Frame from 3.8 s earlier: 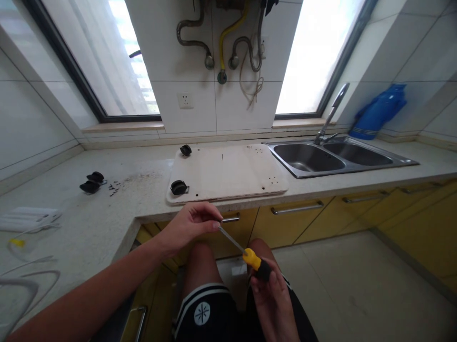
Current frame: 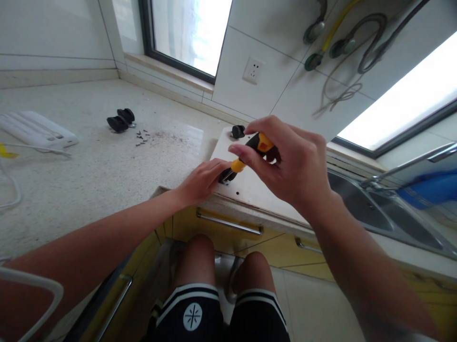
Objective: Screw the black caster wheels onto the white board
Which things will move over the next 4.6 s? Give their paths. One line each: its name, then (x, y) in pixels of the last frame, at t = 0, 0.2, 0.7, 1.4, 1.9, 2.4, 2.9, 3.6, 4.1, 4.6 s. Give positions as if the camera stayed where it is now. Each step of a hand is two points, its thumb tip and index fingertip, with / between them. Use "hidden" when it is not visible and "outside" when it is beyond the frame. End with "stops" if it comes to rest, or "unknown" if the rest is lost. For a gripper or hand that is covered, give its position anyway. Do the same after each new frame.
yellow and black screwdriver: (241, 162) (239, 161) (239, 161) (232, 157) (234, 156) (241, 155) (233, 155) (240, 155) (237, 152) (232, 152)
left hand: (219, 174)/(235, 169) (218, 174)/(233, 169) (217, 175)/(232, 170) (216, 175)/(219, 180) (216, 175)/(222, 177) (217, 174)/(228, 170) (215, 175)/(228, 170) (213, 176)/(229, 169) (214, 176)/(229, 167) (213, 176)/(224, 174)
right hand: (237, 145)/(244, 135) (238, 145)/(243, 132) (227, 148)/(229, 125) (216, 161)/(226, 136) (225, 164)/(225, 149) (230, 156)/(237, 139) (223, 155)/(222, 141) (228, 151)/(231, 139) (227, 151)/(223, 140) (214, 158)/(226, 140)

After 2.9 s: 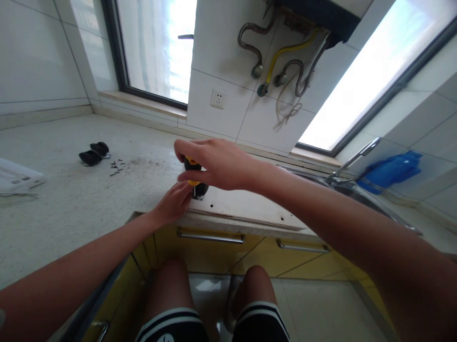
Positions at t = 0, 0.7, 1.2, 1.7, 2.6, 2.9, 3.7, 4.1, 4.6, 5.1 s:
yellow and black screwdriver: (193, 174) (198, 173) (196, 171) (192, 171) (195, 174) (192, 174) (192, 173) (202, 180) (200, 176) (204, 175)
right hand: (183, 175)/(182, 164) (186, 171)/(190, 162) (186, 171)/(184, 163) (176, 178)/(188, 162) (190, 181)/(178, 159) (186, 181)/(182, 162) (179, 181)/(194, 160) (187, 173)/(198, 156) (199, 187)/(193, 166) (193, 180)/(200, 158)

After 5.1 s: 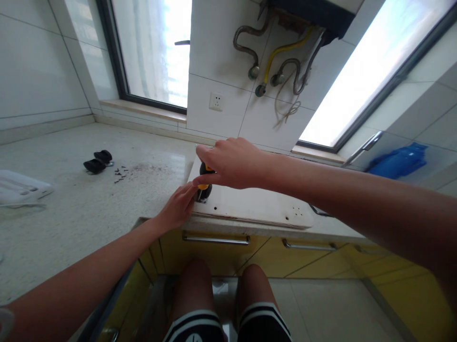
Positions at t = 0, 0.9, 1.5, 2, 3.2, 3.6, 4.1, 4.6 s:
yellow and black screwdriver: (205, 179) (203, 180) (203, 179) (271, 264) (258, 283) (297, 293) (298, 299) (295, 296)
small dark screw: hidden hidden hidden hidden (138, 171) (253, 232) (260, 264) (257, 255)
left hand: (191, 198)/(204, 189) (192, 197)/(201, 197) (190, 197)/(203, 190) (191, 194)/(204, 180) (147, 162)/(132, 167) (252, 236)/(242, 228) (266, 269)/(259, 257) (258, 259)/(257, 254)
right hand: (195, 184)/(201, 162) (196, 195)/(200, 166) (188, 187)/(207, 172) (285, 256)/(287, 261) (271, 280)/(266, 300) (324, 298)/(304, 299) (329, 306)/(310, 310) (313, 312)/(313, 305)

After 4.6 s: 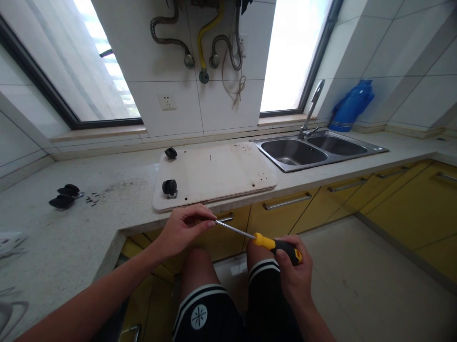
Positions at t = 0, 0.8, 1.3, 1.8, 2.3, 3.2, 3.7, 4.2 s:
yellow and black screwdriver: (262, 241) (255, 234) (220, 164) (131, 140) (136, 154) (135, 156) stops
black caster wheel: (169, 188) (169, 188) (173, 187) (172, 189) (176, 192) stops
small dark screw: (215, 220) (214, 217) (175, 158) (134, 170) (139, 177) (136, 178) (133, 173) (132, 174)
left hand: (216, 223)/(215, 220) (209, 216)/(212, 204) (185, 198)/(186, 187) (194, 206)/(197, 195) (198, 208)/(201, 200) stops
right hand: (274, 246)/(278, 243) (268, 239)/(269, 234) (232, 163)/(239, 165) (103, 133)/(134, 132) (108, 153)/(136, 147) (113, 152)/(139, 150) (117, 156)/(116, 144) (125, 158)/(120, 153)

